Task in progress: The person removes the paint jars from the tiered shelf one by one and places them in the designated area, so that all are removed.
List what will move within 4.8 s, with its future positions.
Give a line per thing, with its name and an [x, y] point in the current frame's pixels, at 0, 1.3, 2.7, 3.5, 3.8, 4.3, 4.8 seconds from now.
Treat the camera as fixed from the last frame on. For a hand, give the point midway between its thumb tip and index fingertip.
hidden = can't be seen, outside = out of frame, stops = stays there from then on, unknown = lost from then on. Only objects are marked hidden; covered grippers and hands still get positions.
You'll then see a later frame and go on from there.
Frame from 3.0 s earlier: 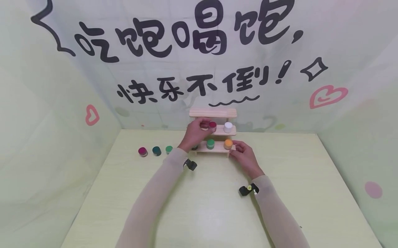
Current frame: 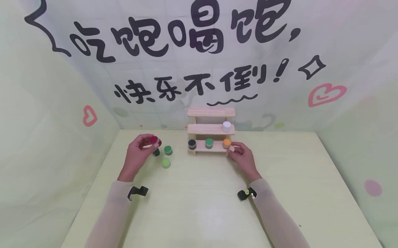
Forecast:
red paint jar: [154, 141] [149, 162] stops
left hand: [156, 140] [150, 162] [152, 146] [171, 134] [181, 130] [198, 128] [212, 125]

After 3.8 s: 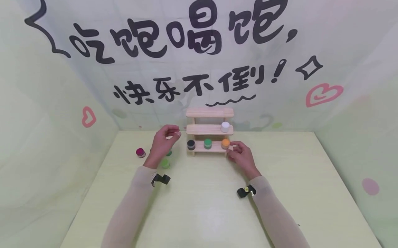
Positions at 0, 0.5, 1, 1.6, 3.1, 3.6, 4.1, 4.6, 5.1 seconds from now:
white paint jar: [225, 127] [225, 127] [225, 127] [226, 126] [222, 134] [212, 137] [195, 143] [178, 146] [159, 147]
left hand: [180, 131] [196, 128] [211, 126] [226, 125] [223, 134] [214, 137] [197, 142] [179, 145] [160, 147]

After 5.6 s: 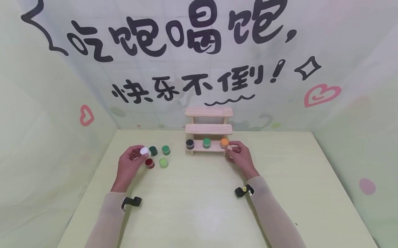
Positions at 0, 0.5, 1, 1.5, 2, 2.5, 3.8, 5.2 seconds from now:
white paint jar: [144, 152] [137, 162] [134, 165] stops
left hand: [145, 151] [138, 160] [134, 163] [134, 162] [132, 156] [144, 150] [183, 143] [187, 142]

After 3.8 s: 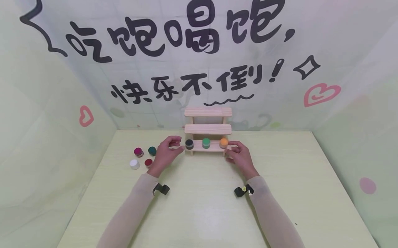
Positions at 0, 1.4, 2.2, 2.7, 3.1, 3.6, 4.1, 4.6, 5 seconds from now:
black paint jar: [189, 144] [185, 143] [174, 150] [168, 159] [163, 165] [159, 174] [159, 177] stops
left hand: [183, 143] [187, 142] [176, 151] [169, 159] [165, 166] [160, 174] [160, 177] [160, 175] [161, 168]

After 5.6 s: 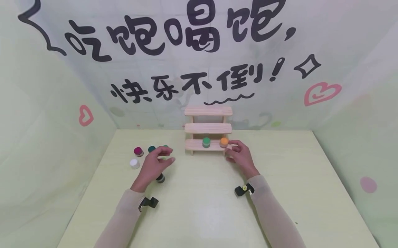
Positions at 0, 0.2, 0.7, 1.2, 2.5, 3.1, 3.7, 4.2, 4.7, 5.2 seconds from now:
green paint jar: [206, 142] [206, 142] [206, 142] [206, 142] [206, 142] [205, 143] [198, 145] [188, 147] [171, 152] [159, 160]
left hand: [173, 155] [177, 153] [183, 146] [191, 142] [208, 141] [207, 142] [201, 144] [189, 146] [172, 151] [160, 158]

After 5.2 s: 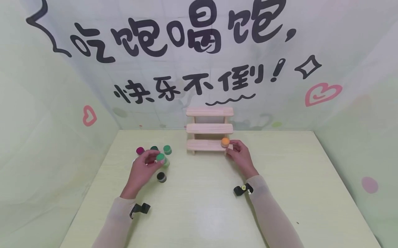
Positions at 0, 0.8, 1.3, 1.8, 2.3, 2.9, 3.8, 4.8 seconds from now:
green paint jar: [161, 159] [150, 175] [148, 178] stops
left hand: [162, 157] [150, 173] [148, 176] [145, 174] [149, 169] [167, 166] [192, 155] [223, 142]

